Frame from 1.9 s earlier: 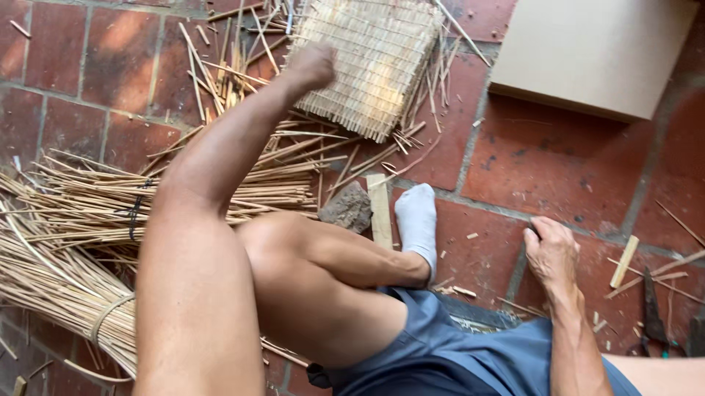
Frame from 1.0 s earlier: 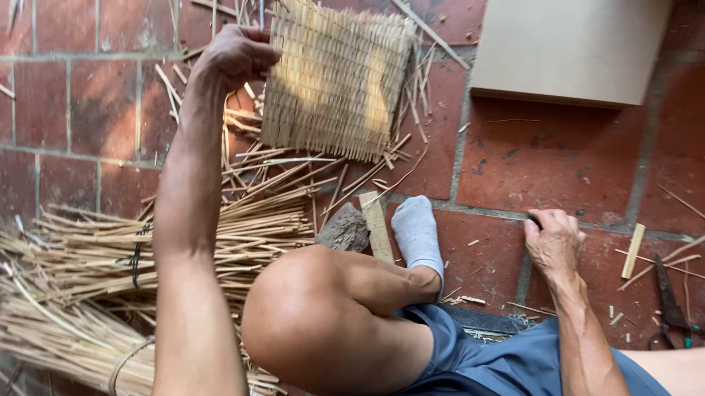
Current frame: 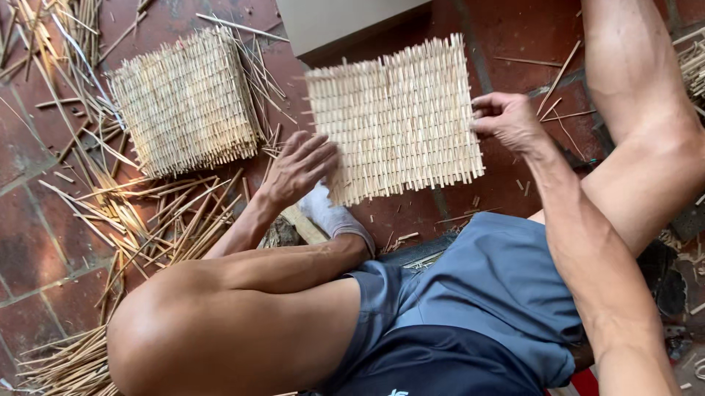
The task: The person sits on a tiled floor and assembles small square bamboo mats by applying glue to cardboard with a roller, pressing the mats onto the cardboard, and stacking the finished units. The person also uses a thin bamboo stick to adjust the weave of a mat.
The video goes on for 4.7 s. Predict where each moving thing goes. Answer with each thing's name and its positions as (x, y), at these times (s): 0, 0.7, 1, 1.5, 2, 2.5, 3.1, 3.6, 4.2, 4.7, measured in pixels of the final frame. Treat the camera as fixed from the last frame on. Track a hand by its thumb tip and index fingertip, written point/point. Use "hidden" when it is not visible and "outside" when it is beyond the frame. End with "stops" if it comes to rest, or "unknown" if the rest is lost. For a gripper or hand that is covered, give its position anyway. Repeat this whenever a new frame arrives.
square woven bamboo mat: (394, 121) (402, 134) (399, 130) (398, 136) (394, 137) (396, 139) (400, 135) (402, 134) (398, 136) (398, 141)
short flat bamboo stick: (510, 118) (510, 118) (502, 119) (479, 74) (440, 69) (431, 57) (375, 70) (372, 73) (436, 56) (452, 81)
left hand: (321, 164)/(340, 153) (334, 181)/(338, 163) (404, 175)/(402, 138) (455, 185)/(456, 134) (459, 186)/(464, 139) (460, 186)/(464, 136) (446, 184)/(447, 134) (447, 186)/(448, 134) (452, 171)/(445, 126) (425, 148)/(431, 129)
right hand: (472, 124)/(470, 106) (546, 124)/(557, 121) (516, 126)/(511, 126) (486, 54)/(484, 64) (446, 45)/(443, 60) (442, 33)/(431, 44) (376, 57)/(374, 61) (376, 57)/(375, 65) (450, 39)/(442, 50) (466, 62)/(468, 77)

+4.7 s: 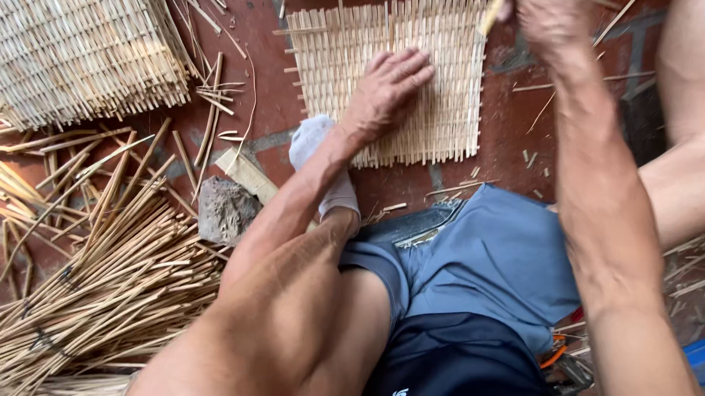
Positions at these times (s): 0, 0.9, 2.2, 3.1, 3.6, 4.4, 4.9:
short flat bamboo stick: (492, 13) (364, 181) (366, 174) (406, 174) (455, 151) (477, 166) (474, 177)
left hand: (419, 89)/(432, 66) (408, 108)/(410, 58) (400, 114)/(407, 60) (394, 115)/(403, 66) (426, 107)/(438, 62) (405, 102)/(415, 56) (392, 82)/(393, 39)
right hand: outside/(507, 3) (370, 189)/(380, 192) (374, 184)/(382, 186) (411, 181)/(420, 182) (455, 152)/(461, 163) (479, 172)/(488, 178) (410, 130)/(413, 149)

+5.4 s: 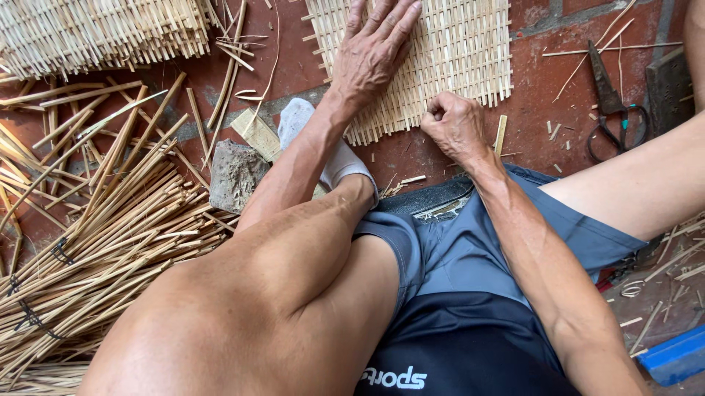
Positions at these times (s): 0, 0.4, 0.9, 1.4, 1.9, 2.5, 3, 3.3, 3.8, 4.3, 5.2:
left hand: (411, 41)/outside (408, 44)/(393, 21) (383, 34)/outside (394, 33)/(395, 21) (390, 35)/(414, 2) (381, 37)/(413, 0) (379, 42)/(413, 8) (382, 40)/(413, 6) (378, 37)/(414, 2) (396, 36)/(398, 2) (394, 84)/(394, 51)
right hand: (429, 106)/(430, 111) (430, 102)/(430, 117) (430, 108)/(429, 122) (432, 115)/(434, 124) (430, 114)/(433, 123) (434, 118)/(437, 130) (438, 122)/(438, 124) (437, 123)/(440, 127) (436, 119)/(437, 126) (430, 120)/(435, 128) (430, 122)/(433, 121)

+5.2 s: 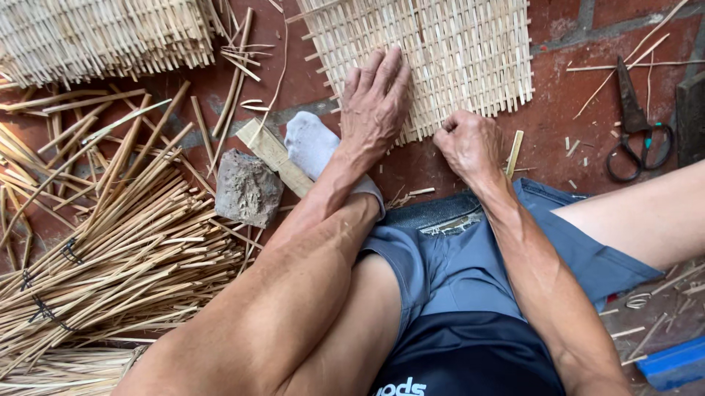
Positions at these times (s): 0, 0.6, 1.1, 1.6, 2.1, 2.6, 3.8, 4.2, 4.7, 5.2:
square woven bamboo mat: (421, 55) (417, 62) (420, 65) (420, 70) (418, 68) (417, 48) (413, 20) (415, 17) (400, 1) (401, 12)
thin bamboo strip: hidden (439, 127) (438, 128) (443, 142) (443, 154) (430, 138) (437, 109) (437, 109) (415, 105) (401, 151)
left hand: (405, 91)/(407, 58) (411, 70)/(412, 20) (414, 81)/(411, 19) (411, 79)/(413, 18) (393, 106)/(395, 79) (392, 108)/(394, 86) (415, 144)/(419, 147) (418, 138)/(425, 146) (384, 120)/(386, 106) (366, 106)/(372, 110)
right hand: (442, 131)/(445, 130) (447, 146)/(449, 144) (439, 144)/(450, 141) (451, 165)/(453, 163) (443, 160)/(443, 154) (431, 144)/(428, 131) (441, 134)/(435, 119) (439, 138)/(434, 121) (424, 134)/(420, 129) (401, 144)/(399, 142)

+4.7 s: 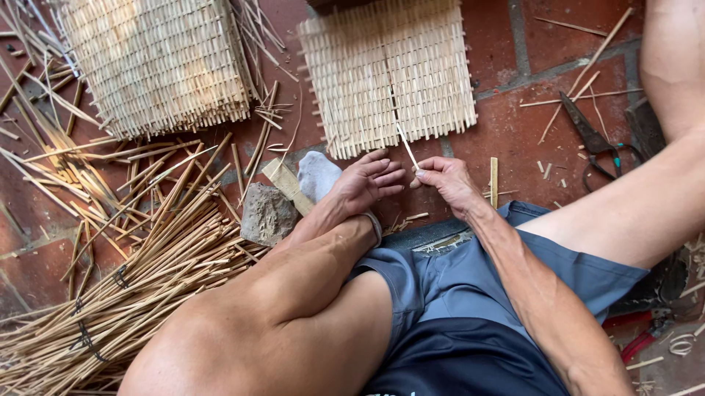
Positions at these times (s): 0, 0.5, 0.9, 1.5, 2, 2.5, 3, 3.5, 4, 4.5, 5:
square woven bamboo mat: (388, 75) (388, 81) (388, 90) (392, 102) (389, 102) (391, 92) (395, 93) (397, 94) (407, 89) (414, 93) (448, 93)
thin bamboo strip: (409, 150) (397, 185) (392, 184) (392, 191) (388, 177) (392, 164) (393, 151) (400, 158) (403, 159) (397, 169) (392, 185)
left hand: (383, 162)/(385, 152) (366, 150)/(372, 154) (375, 144)/(387, 144) (379, 144)/(387, 144) (378, 147)/(384, 143) (384, 144)/(389, 137) (383, 139)/(390, 136) (388, 142)/(395, 139) (391, 144)/(397, 139) (383, 146)/(390, 135) (385, 156)/(397, 141)
right hand: (419, 172)/(415, 169) (397, 179)/(395, 179) (391, 184)/(387, 180) (390, 183)/(387, 186) (399, 181)/(404, 178) (396, 128)/(396, 125) (400, 96)/(403, 94) (407, 107)/(406, 104) (415, 110)/(414, 113) (488, 67)/(490, 74) (438, 102)/(430, 104)

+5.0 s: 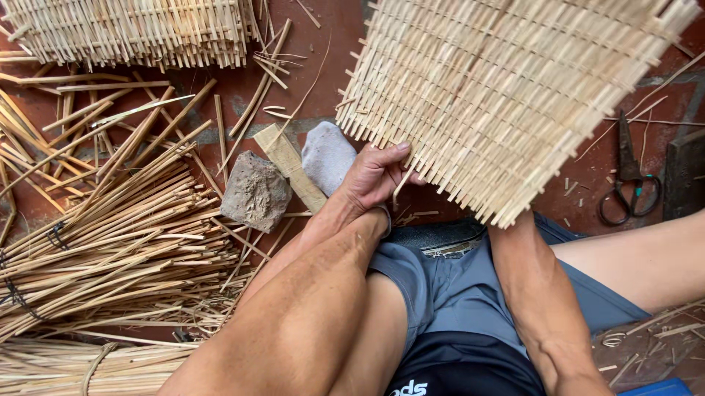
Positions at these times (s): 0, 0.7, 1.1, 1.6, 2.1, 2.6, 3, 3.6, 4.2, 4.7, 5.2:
square woven bamboo mat: (496, 82) (483, 79) (473, 85) (482, 89) (485, 93) (491, 92) (496, 86) (505, 89) stops
thin bamboo strip: (405, 178) (412, 171) (411, 171) (410, 174) (411, 175) (411, 176) (415, 176) stops
left hand: (406, 145)/(419, 126) (408, 143)/(420, 140) (405, 142)/(418, 138) (407, 141)/(419, 136) (409, 144)/(421, 139) (412, 141)/(424, 137) (417, 139)/(430, 129) (417, 139)/(431, 129) (423, 142)/(435, 128) stops
right hand: (480, 91)/(469, 90) (489, 85)/(478, 83) (480, 86)/(470, 84) (485, 83)/(476, 81) (488, 82)/(479, 80) (492, 81)/(485, 80) (493, 78)/(486, 76) (491, 79)/(486, 77) stops

